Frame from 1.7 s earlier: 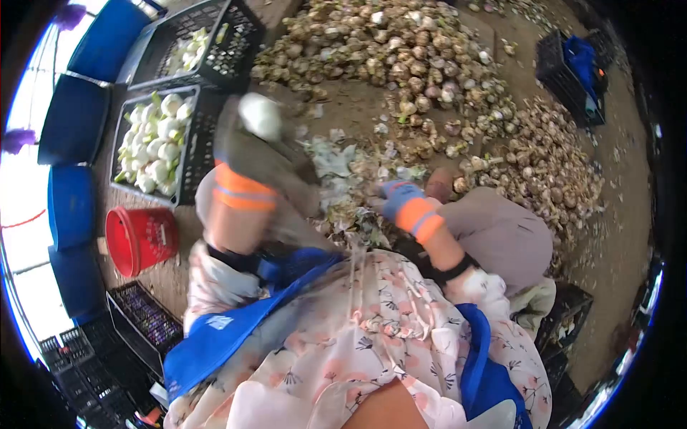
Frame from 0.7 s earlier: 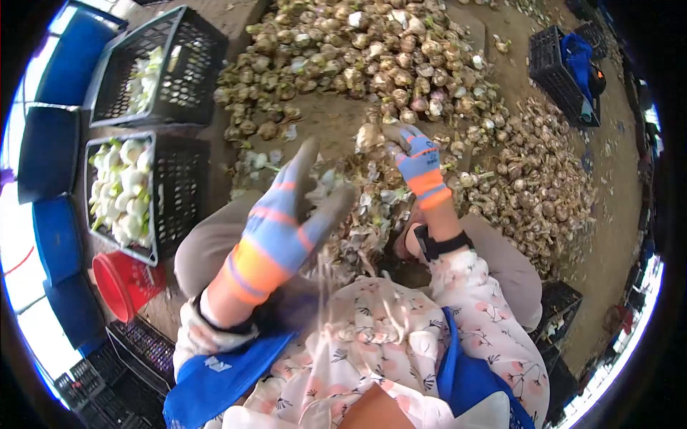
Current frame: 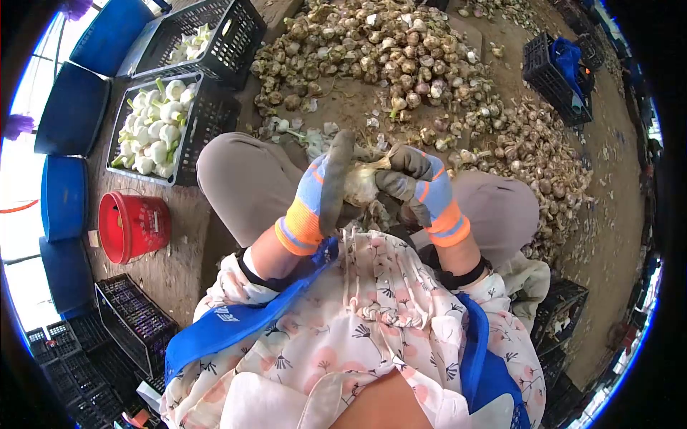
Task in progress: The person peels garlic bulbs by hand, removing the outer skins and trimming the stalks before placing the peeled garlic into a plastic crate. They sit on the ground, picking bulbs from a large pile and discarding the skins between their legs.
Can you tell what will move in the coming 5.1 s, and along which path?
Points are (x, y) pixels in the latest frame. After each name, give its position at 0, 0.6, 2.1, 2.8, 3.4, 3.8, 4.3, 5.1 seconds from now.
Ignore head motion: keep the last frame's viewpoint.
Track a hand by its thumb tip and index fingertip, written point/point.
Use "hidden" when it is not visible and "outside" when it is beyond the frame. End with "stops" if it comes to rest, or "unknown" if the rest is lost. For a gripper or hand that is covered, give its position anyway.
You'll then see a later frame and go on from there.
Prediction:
garlic bulb: (361, 183) (376, 168) (370, 165) (365, 187) (376, 155) (359, 172) (348, 181) (354, 191)
left hand: (349, 141)/(379, 150) (389, 184)/(386, 149) (365, 184)/(370, 134) (359, 204)/(374, 151) (364, 174)/(357, 126) (335, 144)/(369, 146) (325, 133)/(368, 147) (342, 147)/(365, 138)
right hand: (383, 178)/(387, 170) (414, 175)/(417, 166) (425, 162)/(423, 143) (412, 178)/(404, 160) (370, 180)/(377, 160) (373, 185)/(360, 177) (385, 182)/(371, 174) (395, 182)/(392, 174)

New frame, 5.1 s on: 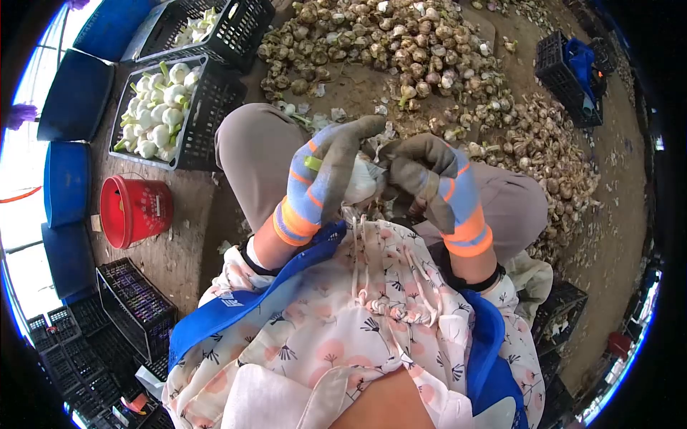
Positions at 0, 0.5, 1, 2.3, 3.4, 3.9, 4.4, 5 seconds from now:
garlic bulb: (360, 179) (346, 155) (347, 164) (314, 120) hidden hidden hidden hidden
garlic bulb: hidden hidden hidden hidden hidden (377, 69) (373, 134) (393, 177)
left hand: (348, 132)/(373, 124) (325, 119)/(358, 124) (325, 115)/(356, 108) (320, 102)/(344, 99) (293, 4)/(312, 8) (376, 78)/(362, 48) (393, 159)/(381, 82) (394, 199)/(405, 124)
right hand: (403, 172)/(400, 163) (425, 141)/(421, 136) (377, 163)/(357, 184) (382, 166)/(372, 130) (409, 105)/(421, 99) (395, 68)/(388, 63) (411, 128)/(391, 112) (414, 176)/(410, 152)

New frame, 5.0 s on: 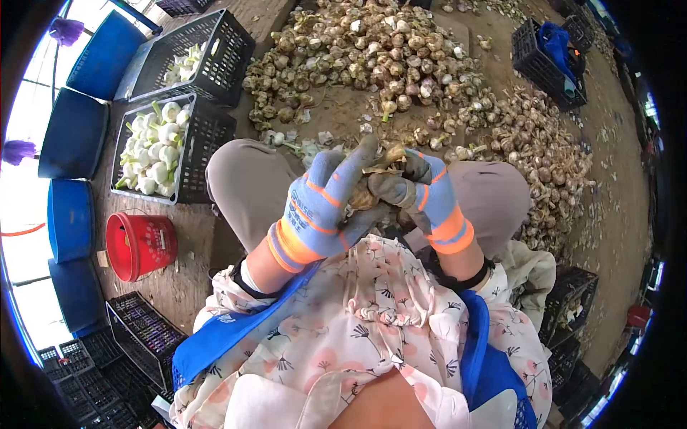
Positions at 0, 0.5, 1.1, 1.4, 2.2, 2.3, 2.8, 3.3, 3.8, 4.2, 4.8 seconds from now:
garlic bulb: (363, 191) (376, 185) (435, 186) (441, 191) (364, 196) (363, 196) (341, 182) (326, 168) (321, 173) stops
left hand: (370, 211)/(366, 142) (371, 164)/(388, 178) (431, 196)/(426, 172) (436, 212)/(422, 165) (337, 142)/(387, 153) (345, 152)/(381, 155) (335, 159)/(339, 151) (302, 126)/(339, 136) (316, 161)/(327, 147) (320, 168)/(327, 150) (312, 153)/(325, 136)
right hand: (379, 187)/(375, 167) (403, 191)/(405, 173) (441, 199)/(457, 182) (445, 217)/(461, 192) (422, 204)/(437, 179) (404, 214)/(396, 190) (353, 199)/(354, 185) (342, 183)/(342, 163) (345, 164)/(340, 171) (333, 174)/(330, 173) (351, 181)/(345, 171)

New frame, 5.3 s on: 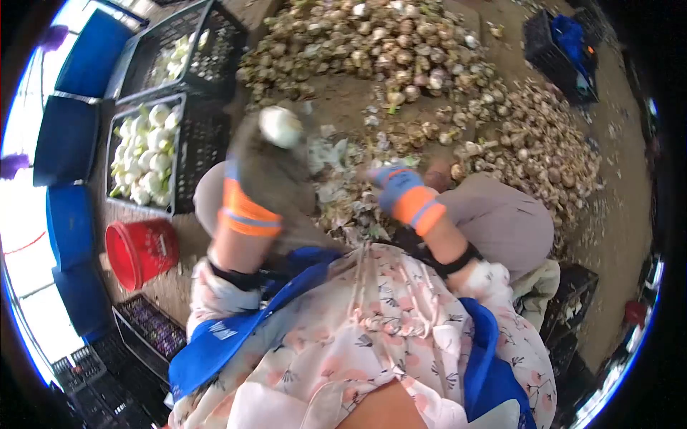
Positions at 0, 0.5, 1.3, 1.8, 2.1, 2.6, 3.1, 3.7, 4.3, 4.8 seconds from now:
garlic bulb: hidden hidden (389, 183) (382, 199) (396, 242) (395, 233) (357, 245) (367, 258) (363, 256) (367, 260)
left hand: (251, 115)/(278, 113) (269, 47)/(300, 54) (390, 208)/(389, 137) (358, 199)/(390, 170) (379, 207)/(420, 229) (410, 291)/(373, 186) (311, 205)/(389, 205) (357, 228)/(375, 222) (353, 234)/(366, 219) (366, 251)/(382, 226)
right hand: (378, 191)/(370, 181) (434, 129)/(445, 126) (414, 160)/(403, 150) (405, 221)/(408, 203) (437, 241)/(425, 230) (386, 280)/(393, 267) (533, 212)/(540, 222) (410, 247)/(402, 240) (395, 257)/(396, 238) (409, 232)/(401, 211)

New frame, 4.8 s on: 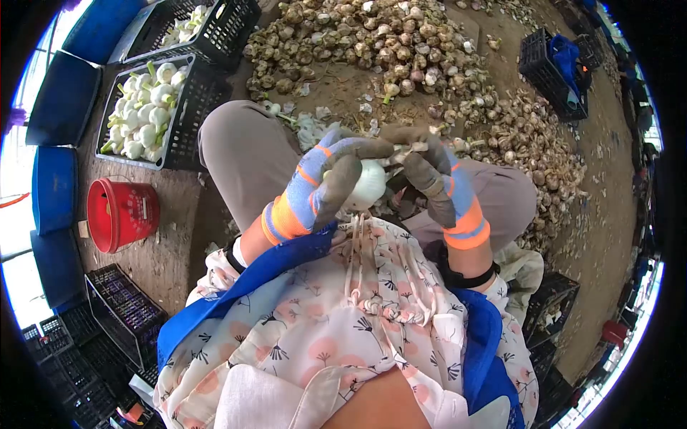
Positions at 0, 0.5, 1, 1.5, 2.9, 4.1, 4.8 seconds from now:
garlic bulb: (365, 182) (365, 168) (360, 170) (340, 153) hidden hidden hidden
garlic bulb: hidden hidden hidden hidden (375, 76) (394, 179) (384, 164)
left hand: (365, 168)/(380, 151) (353, 148)/(364, 137) (367, 157)/(359, 140) (313, 114)/(358, 126) (359, 62)/(343, 36) (382, 142)/(412, 154) (388, 159)/(388, 127)
right hand: (406, 158)/(398, 142) (375, 177)/(374, 157) (393, 176)/(396, 168) (423, 142)/(408, 135) (392, 72)/(385, 74) (429, 186)/(421, 172) (367, 238)/(365, 211)

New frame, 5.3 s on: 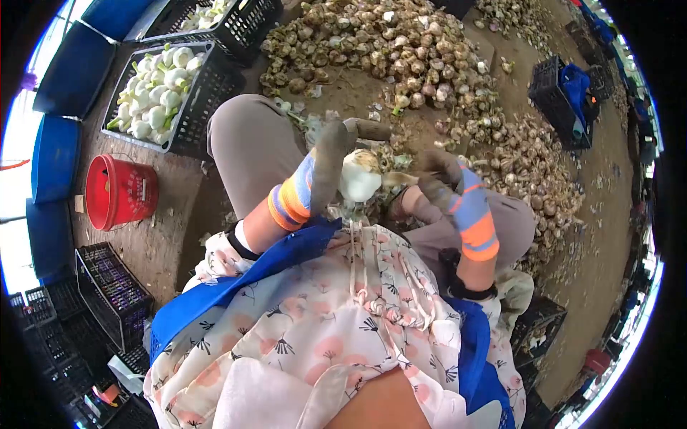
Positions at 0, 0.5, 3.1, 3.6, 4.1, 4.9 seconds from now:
garlic bulb: (360, 176) (367, 200) (175, 0) hidden hidden hidden
garlic bulb: hidden hidden hidden (371, 141) (385, 174) (392, 171)
left hand: (332, 115)/(386, 135) (379, 176)/(389, 151) outside (390, 170)/(385, 93) (404, 187)/(392, 139) (422, 223)/(399, 133)
right hand: (430, 186)/(428, 164) (396, 191)/(393, 190) (383, 106)/(382, 105) (406, 140)/(389, 120) (412, 187)/(412, 174) (406, 193)/(409, 179)

